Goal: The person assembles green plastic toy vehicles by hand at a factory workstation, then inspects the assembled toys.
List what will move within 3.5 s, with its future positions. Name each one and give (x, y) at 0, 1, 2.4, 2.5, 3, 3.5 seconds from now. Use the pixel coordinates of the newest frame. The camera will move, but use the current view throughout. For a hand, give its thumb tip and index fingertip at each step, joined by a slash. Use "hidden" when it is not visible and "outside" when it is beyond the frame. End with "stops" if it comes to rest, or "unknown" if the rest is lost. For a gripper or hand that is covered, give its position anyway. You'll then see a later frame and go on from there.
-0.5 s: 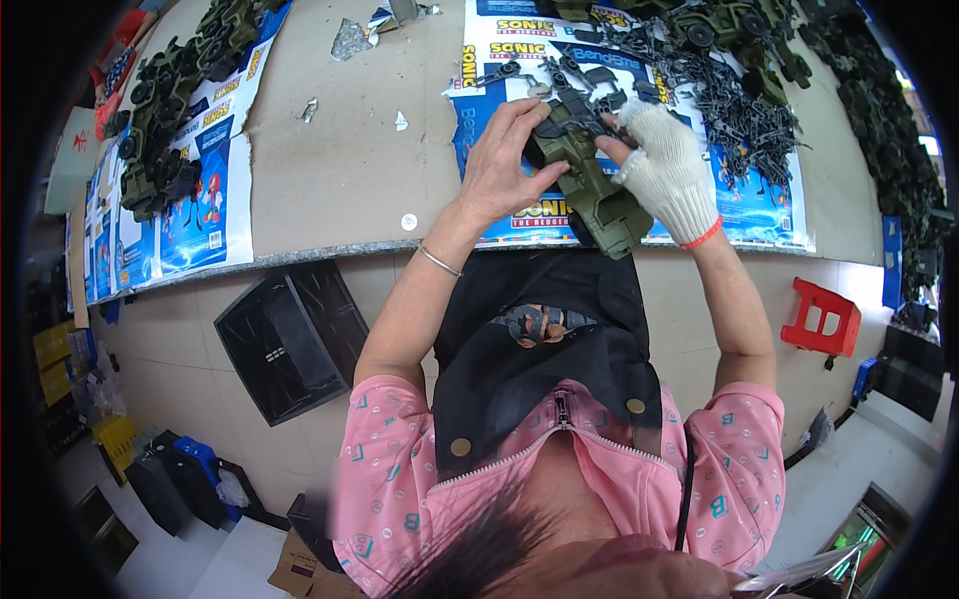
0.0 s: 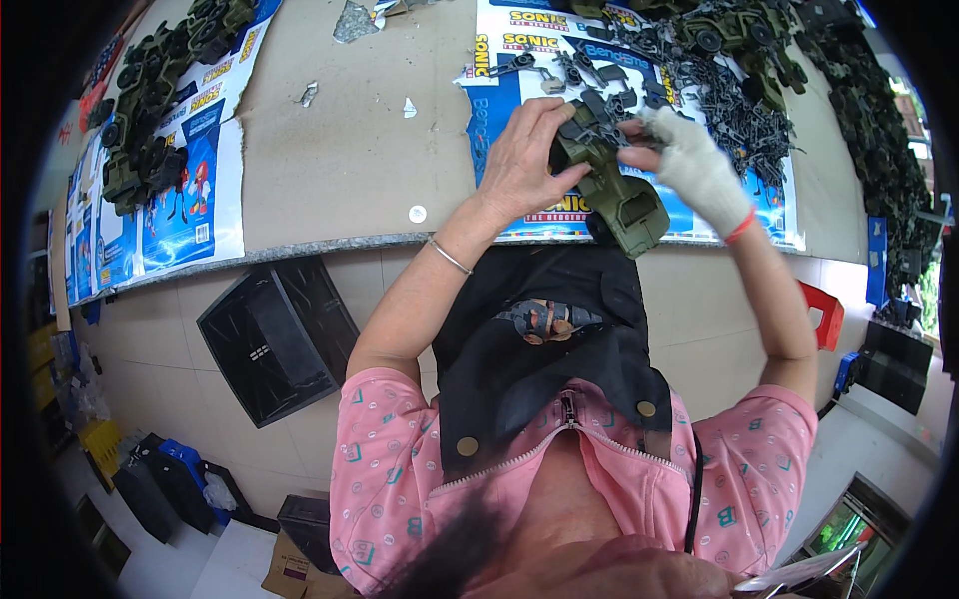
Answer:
green toy military vehicle with gray fittings: (608, 172) (562, 45) outside outside outside hidden
green toy vehicle with black wheels: hidden hidden outside outside outside (310, 44)
left hand: (578, 168)/(569, 112) (563, 66)/(503, 15) outside outside (299, 10)/outside (104, 158)/(105, 161)
right hand: (619, 150)/(619, 132) (613, 118)/(618, 10) (502, 23)/(505, 14) (499, 26)/(502, 17) (429, 56)/(431, 46) outside

